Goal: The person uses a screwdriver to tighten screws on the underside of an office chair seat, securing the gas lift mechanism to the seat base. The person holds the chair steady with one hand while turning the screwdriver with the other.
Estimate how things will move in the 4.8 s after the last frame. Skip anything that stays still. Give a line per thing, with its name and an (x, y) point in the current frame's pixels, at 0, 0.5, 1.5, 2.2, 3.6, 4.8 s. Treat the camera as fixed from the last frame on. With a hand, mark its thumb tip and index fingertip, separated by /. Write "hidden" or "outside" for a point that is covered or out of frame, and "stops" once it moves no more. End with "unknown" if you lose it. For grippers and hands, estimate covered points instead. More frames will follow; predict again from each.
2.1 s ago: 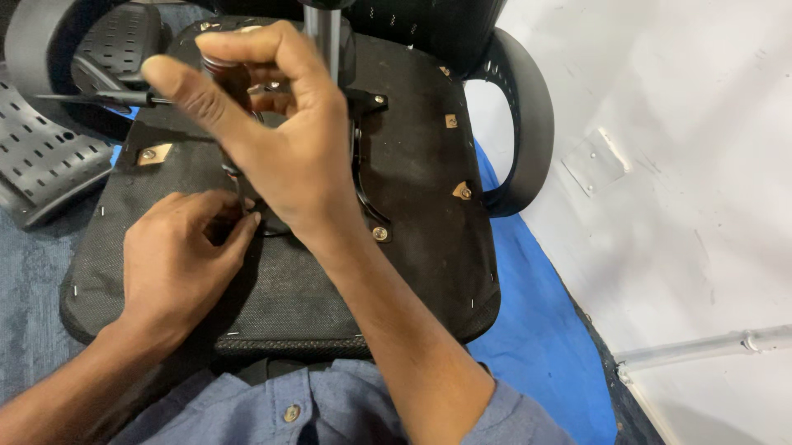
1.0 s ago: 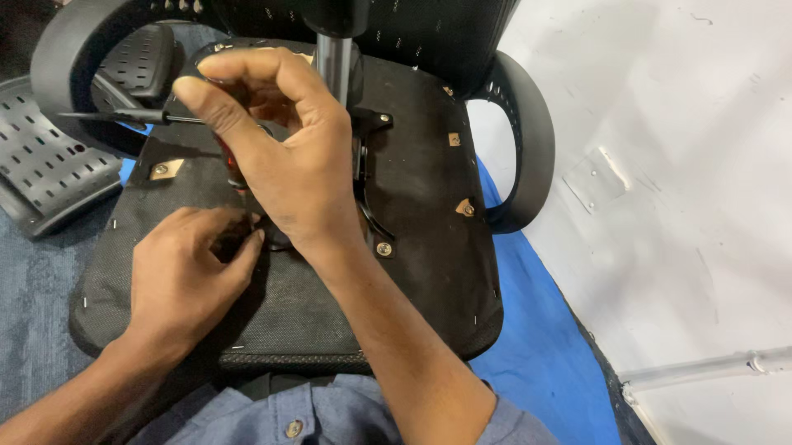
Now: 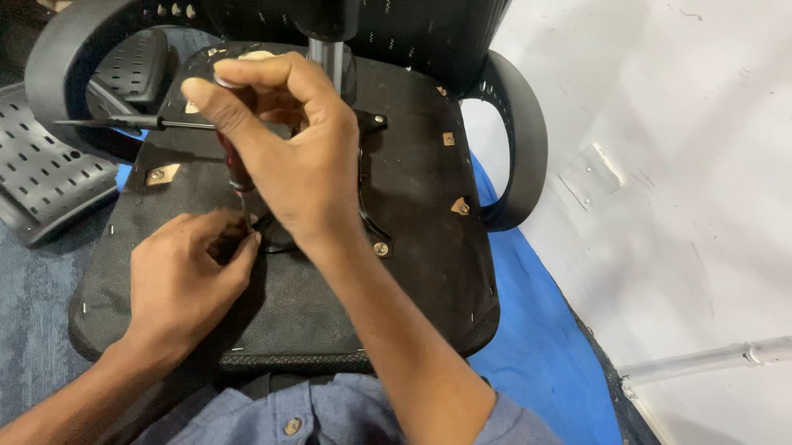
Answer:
right hand: (198, 97)/(218, 88) (213, 94)/(224, 87) (196, 86)/(204, 84) (224, 106)/(224, 95) (207, 117)/(211, 98) (240, 106)/(223, 94)

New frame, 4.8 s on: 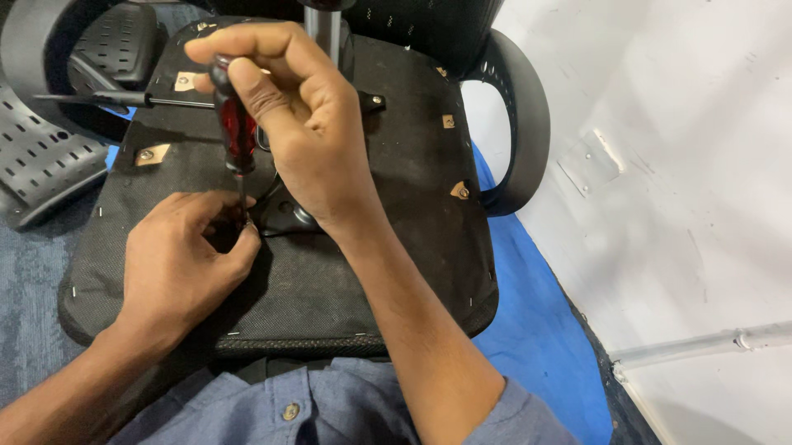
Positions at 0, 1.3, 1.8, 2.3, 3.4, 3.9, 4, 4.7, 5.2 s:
red-handled screwdriver: (236, 132) (225, 137) (242, 132) (238, 131) (236, 134) (239, 137) (238, 138) (250, 140) (255, 140)
left hand: (251, 230)/(245, 204) (253, 230)/(240, 209) (250, 229)/(239, 210) (253, 226)/(240, 205) (258, 230)/(242, 200) (257, 230)/(243, 195) (260, 235)/(244, 188) (266, 243)/(250, 189) (264, 248)/(259, 196)
right hand: (236, 75)/(218, 63) (206, 83)/(202, 70) (236, 73)/(225, 61) (245, 82)/(232, 55) (220, 68)/(224, 68) (217, 68)/(220, 65) (214, 71)/(212, 71) (220, 77)/(233, 70) (226, 79)/(239, 65)

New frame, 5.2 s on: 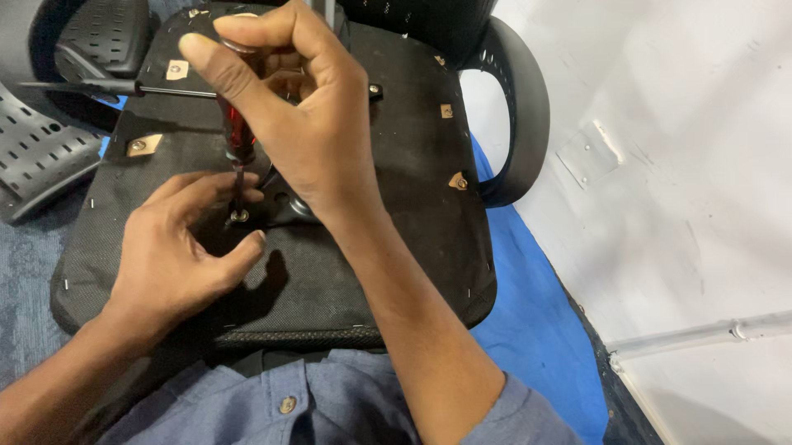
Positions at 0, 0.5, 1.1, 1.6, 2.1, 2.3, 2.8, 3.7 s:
red-handled screwdriver: (238, 126) (244, 128) (232, 125) (228, 125) (235, 126) (221, 126) (226, 125) (231, 126)
left hand: (254, 239)/(247, 186) (252, 238)/(248, 189) (245, 231)/(243, 192) (240, 232)/(242, 195) (241, 232)/(244, 199) (235, 218)/(236, 190) (236, 224)/(241, 195) (243, 231)/(243, 194)
right hand: (203, 62)/(216, 46) (211, 62)/(226, 53) (196, 49)/(210, 46) (196, 55)/(204, 41) (207, 63)/(218, 47) (207, 56)/(198, 51) (210, 47)/(203, 40) (196, 67)/(212, 43)

